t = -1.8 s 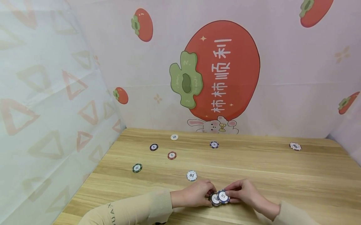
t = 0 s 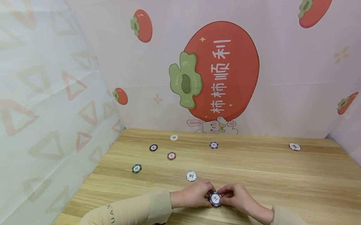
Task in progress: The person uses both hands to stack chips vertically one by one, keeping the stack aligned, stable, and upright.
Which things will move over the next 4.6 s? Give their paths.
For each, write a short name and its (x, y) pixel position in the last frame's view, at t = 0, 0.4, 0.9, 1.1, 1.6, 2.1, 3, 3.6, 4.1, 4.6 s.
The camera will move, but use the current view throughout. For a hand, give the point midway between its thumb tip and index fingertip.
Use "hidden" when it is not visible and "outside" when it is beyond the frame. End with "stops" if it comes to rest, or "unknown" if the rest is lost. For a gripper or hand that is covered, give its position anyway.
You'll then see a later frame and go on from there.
right hand: (216, 199) (218, 195) (232, 179) (237, 175) (252, 162) (265, 153) (286, 144) unknown

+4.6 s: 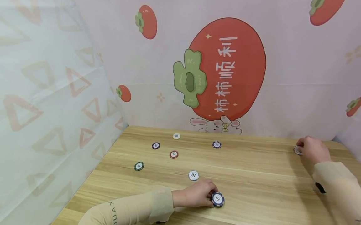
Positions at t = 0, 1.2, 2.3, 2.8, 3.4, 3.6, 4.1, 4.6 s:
white 500 poker chip: (298, 150) (287, 155) (272, 166) (263, 170) (253, 174) (249, 175) (239, 179) (231, 185)
right hand: (297, 148) (284, 156) (269, 164) (260, 168) (251, 172) (247, 173) (237, 177) (230, 183)

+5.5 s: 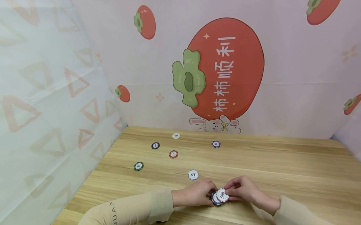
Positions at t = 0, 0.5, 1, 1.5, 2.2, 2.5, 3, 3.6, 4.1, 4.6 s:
left hand: (213, 201) (213, 201) (213, 201) (213, 201) (211, 194) (207, 184) (199, 177) (192, 176) stops
right hand: (223, 194) (219, 196) (218, 197) (216, 200) (216, 204) stops

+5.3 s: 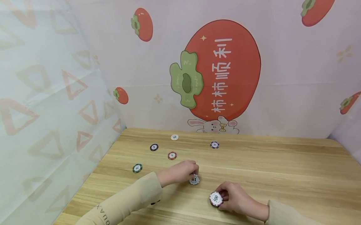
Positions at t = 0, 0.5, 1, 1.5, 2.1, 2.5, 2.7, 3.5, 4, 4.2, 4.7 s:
white 10 poker chip: (194, 179) (198, 183) (205, 187) (209, 192) (212, 195) (214, 197) (215, 197) stops
left hand: (193, 177) (197, 181) (202, 184) (205, 189) (207, 193) (208, 196) (209, 197) (210, 197) (210, 187) (206, 179) (195, 163)

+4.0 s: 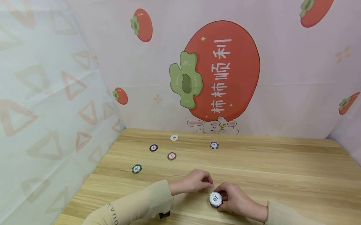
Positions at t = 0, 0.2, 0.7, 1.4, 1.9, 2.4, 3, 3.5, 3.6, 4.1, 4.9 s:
red 5 poker chip: (171, 156) (171, 156) (171, 156) (171, 156) (171, 156) (171, 156) (173, 157) (175, 160) (176, 162) (184, 167) (199, 184)
left hand: (210, 187) (206, 180) (195, 164) (181, 156) (174, 157) (172, 157) (171, 158) (174, 160) (175, 161) (184, 168) (199, 183)

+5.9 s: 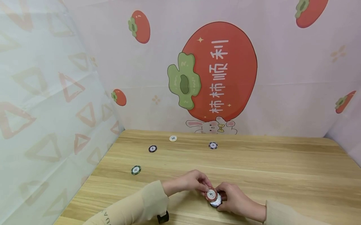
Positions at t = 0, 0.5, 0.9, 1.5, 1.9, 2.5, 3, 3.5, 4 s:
left hand: (207, 192) (209, 194) (210, 195) (210, 195) (205, 188) (184, 175) (165, 165) (148, 164) (137, 168)

